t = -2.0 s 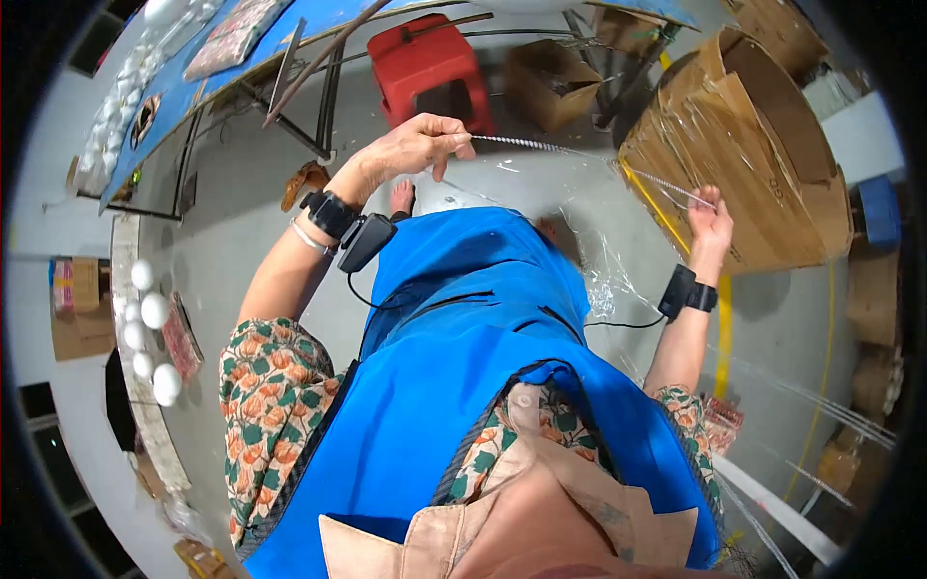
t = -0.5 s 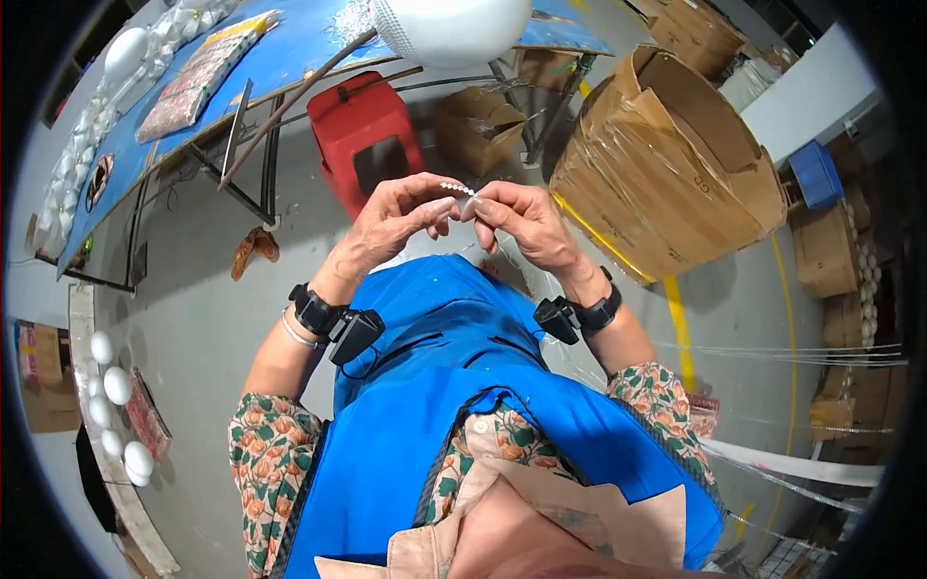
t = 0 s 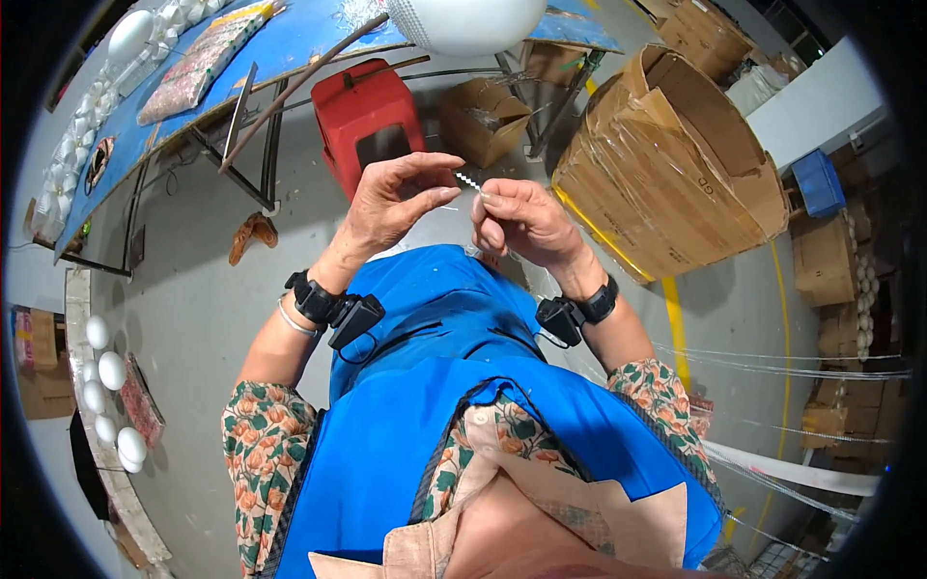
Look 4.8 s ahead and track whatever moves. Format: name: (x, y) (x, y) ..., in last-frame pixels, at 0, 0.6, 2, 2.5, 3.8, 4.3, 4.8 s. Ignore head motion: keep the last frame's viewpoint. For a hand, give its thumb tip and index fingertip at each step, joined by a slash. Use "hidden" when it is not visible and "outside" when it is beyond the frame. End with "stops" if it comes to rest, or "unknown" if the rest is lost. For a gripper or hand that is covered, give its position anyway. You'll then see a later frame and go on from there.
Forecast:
white foam ball: (466, 12) (466, 12) (466, 12) outside outside outside outside
silver rhinestone strand: (469, 182) (462, 202) (562, 144) (484, 84) (441, 42) (463, 39) (477, 46)
left hand: (453, 192)/(460, 169) (457, 192)/(452, 203) (421, 75)/(387, 20) (417, 61)/outside outside outside (471, 21)/outside
right hand: (491, 194)/(476, 217) (474, 209)/(461, 190) (579, 162)/(565, 163) (495, 96)/(489, 103) (444, 59)/(442, 65) (461, 46)/(461, 48) (474, 57)/(472, 55)

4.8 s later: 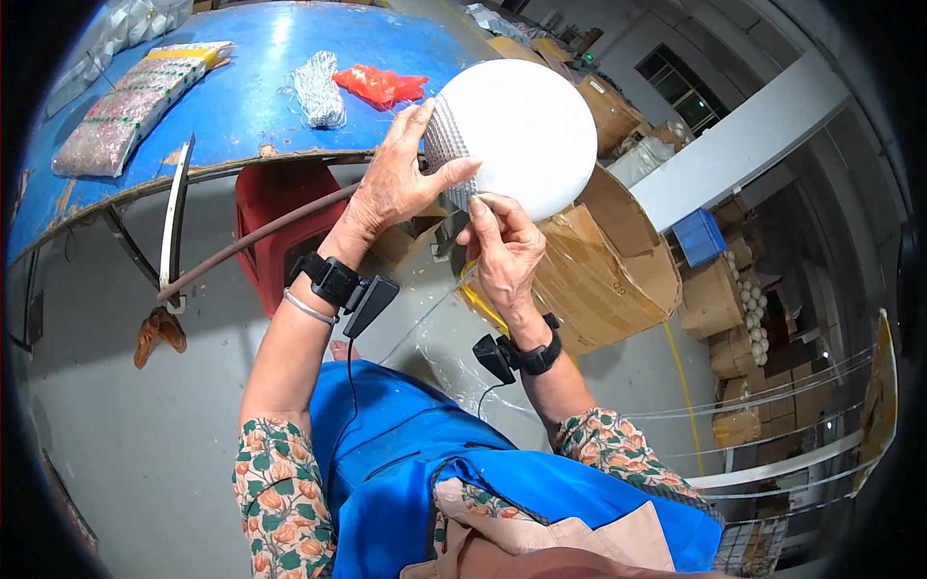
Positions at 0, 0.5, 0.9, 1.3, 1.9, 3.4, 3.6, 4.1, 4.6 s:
white foam ball: (511, 140) (510, 143) (510, 142) (509, 142) (496, 139) (467, 135) (462, 132) stops
silver rhinestone strand: (475, 193) (475, 192) (475, 190) (476, 187) (467, 214) (458, 212) (459, 220) (450, 200) (456, 220)
left hand: (475, 171)/(427, 101) (467, 161)/(427, 102) (467, 157)/(430, 101) (478, 174)/(426, 103) (451, 143)/(407, 97) (435, 143)/(390, 106) (433, 135)/(383, 104) (421, 122)/(388, 121) (425, 129)/(383, 110)
right hand: (477, 206)/(471, 200) (477, 203)/(470, 199) (476, 202)/(470, 199) (478, 200)/(471, 199) (473, 236)/(462, 243) (467, 229)/(458, 234) (468, 239)/(459, 244) (457, 215)/(449, 221) (467, 239)/(460, 245)

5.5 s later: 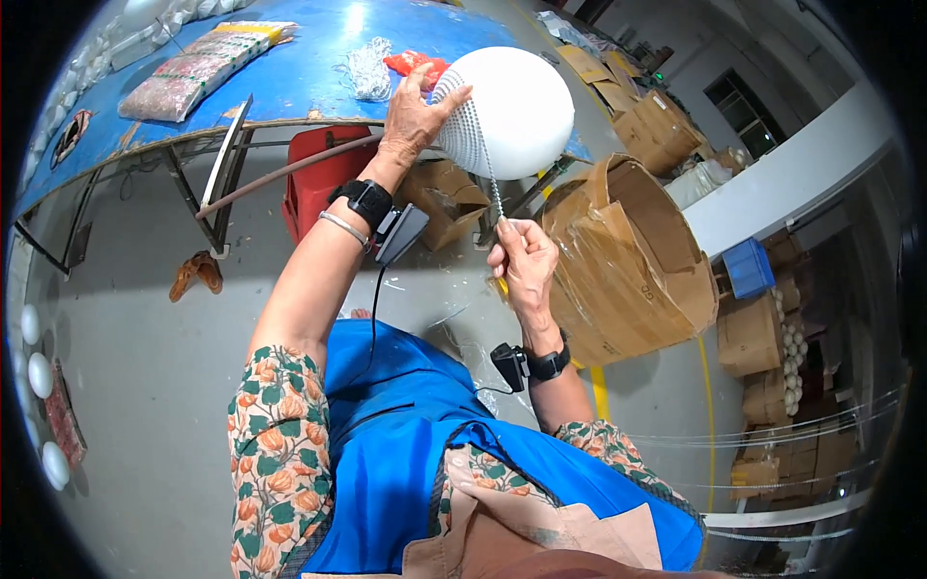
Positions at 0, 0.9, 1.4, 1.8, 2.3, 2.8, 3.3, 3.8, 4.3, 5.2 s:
white foam ball: (503, 113) (511, 130) (515, 134) (513, 138) (502, 128) (508, 136) (502, 148) (505, 132) (508, 131) (518, 135)
silver rhinestone strand: (497, 198) (502, 219) (504, 230) (504, 239) (507, 205) (503, 202) (515, 212) (503, 229) (499, 231) (494, 222)
left hand: (470, 92)/(437, 74) (480, 109)/(454, 89) (491, 105)/(465, 86) (486, 98)/(462, 88) (469, 83)/(449, 84) (457, 81)/(455, 78) (457, 75)/(448, 77) (466, 91)/(445, 88) (477, 94)/(450, 86) (496, 111)/(462, 88)

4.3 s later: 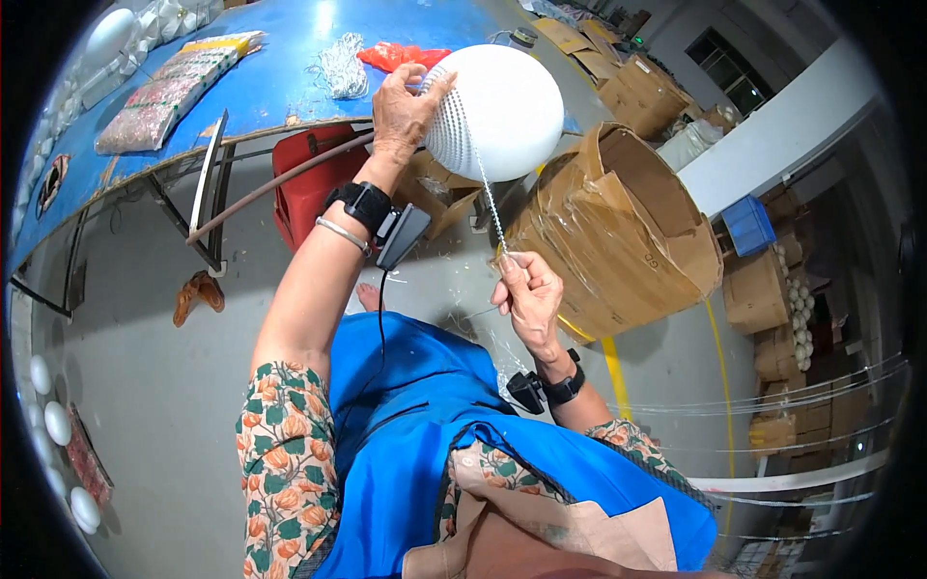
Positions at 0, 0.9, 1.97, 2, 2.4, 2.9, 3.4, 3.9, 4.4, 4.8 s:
white foam ball: (492, 113) (503, 116) (519, 124) (520, 123) (523, 119) (522, 118) (523, 120) (525, 119) (524, 119) (514, 106)
silver rhinestone strand: (495, 219) (489, 210) (499, 193) (500, 192) (505, 191) (514, 211) (502, 206) (502, 193) (506, 186) (520, 208)
left hand: (455, 79)/(426, 73) (477, 94)/(438, 75) (485, 86)/(457, 73) (484, 85)/(461, 77) (486, 98)/(458, 75) (473, 70)/(460, 74) (470, 77)/(459, 99) (483, 78)/(444, 65) (483, 97)/(458, 79) (463, 74)/(435, 69)
right hand: (506, 261)/(497, 263) (495, 243)/(486, 248) (503, 214)/(493, 223) (504, 213)/(494, 221) (510, 218)/(501, 223) (523, 244)/(512, 250) (505, 231)/(495, 237) (505, 218)/(494, 226) (513, 210)/(502, 218) (534, 236)/(525, 245)

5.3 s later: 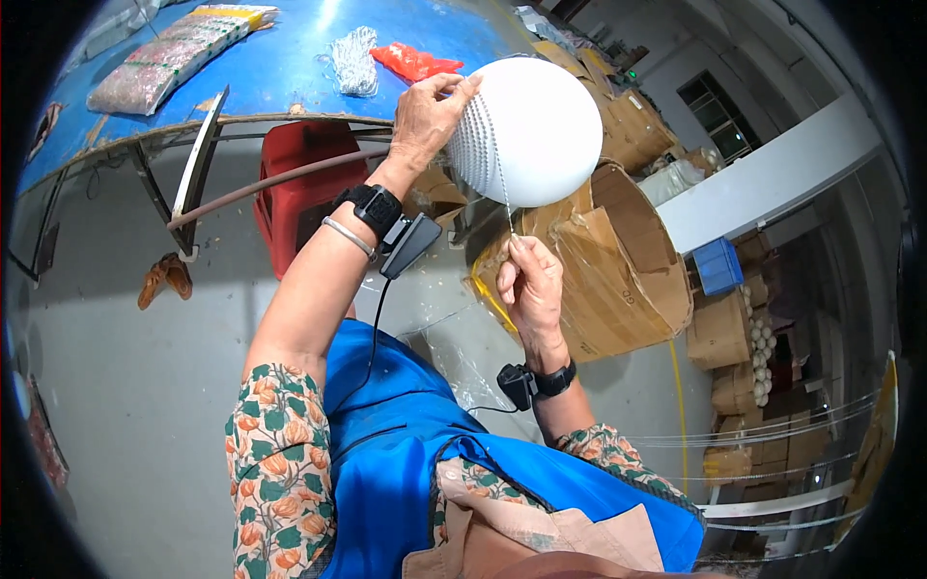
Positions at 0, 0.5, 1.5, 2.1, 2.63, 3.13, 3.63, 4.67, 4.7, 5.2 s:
silver rhinestone strand: (508, 216) (516, 221) (493, 197) (512, 136) (514, 137) (511, 136) (500, 180) (500, 205) stops
left hand: (479, 83)/(458, 83) (478, 83)/(460, 86) (494, 121)/(454, 76) (508, 121)/(463, 78) (512, 126)/(466, 84) (512, 124)/(466, 86) (510, 121)/(460, 78) (482, 106)/(451, 77) (481, 105)/(449, 76) (487, 98)/(455, 69)
right hand: (523, 243)/(507, 252) (530, 247)/(518, 256) (478, 212)/(497, 203) (500, 144)/(518, 142) (506, 145)/(520, 146) (506, 145)/(519, 144) (482, 231)/(490, 229) (512, 221)/(501, 232) (514, 222)/(501, 234) (515, 217)/(501, 226)

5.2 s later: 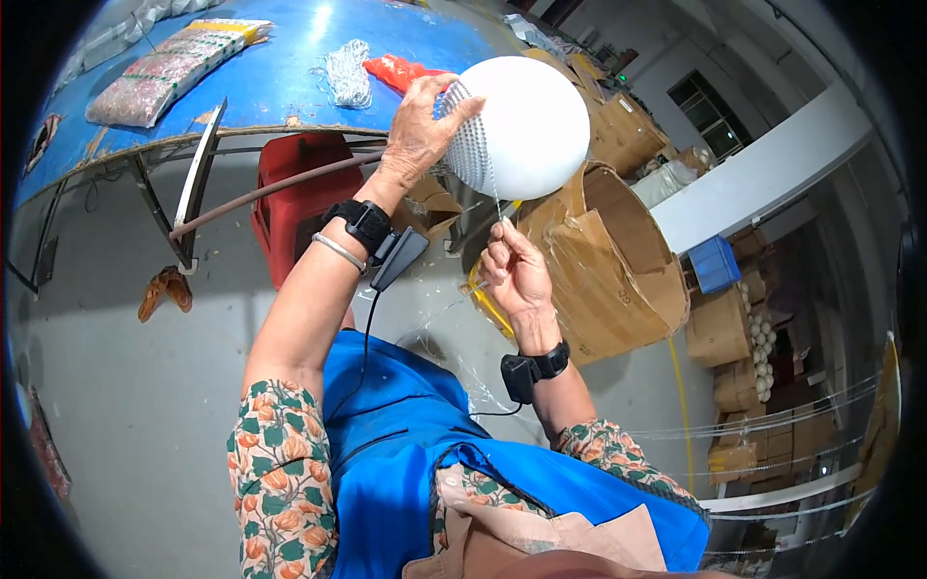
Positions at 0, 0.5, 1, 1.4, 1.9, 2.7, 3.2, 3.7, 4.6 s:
white foam ball: (514, 127) (516, 132) (514, 121) (509, 123) (495, 124) (491, 123) (481, 127) (490, 127) (496, 133)
silver rhinestone strand: (498, 207) (502, 200) (517, 227) (515, 230) (492, 221) (490, 199) (512, 236) (518, 235) (497, 234)
left hand: (483, 107)/(451, 79) (490, 127)/(456, 88) (481, 101)/(429, 65) (471, 83)/(445, 87) (456, 97)/(430, 88) (469, 119)/(427, 91) (449, 88)/(407, 75) (457, 87)/(426, 79) (471, 124)/(445, 92)
right hand: (513, 224)/(500, 233) (512, 213)/(496, 219) (532, 262)/(519, 271) (532, 272)/(522, 280) (507, 254)/(493, 263) (503, 216)/(488, 226) (533, 274)/(518, 283) (539, 274)/(522, 284) (512, 268)/(498, 277)

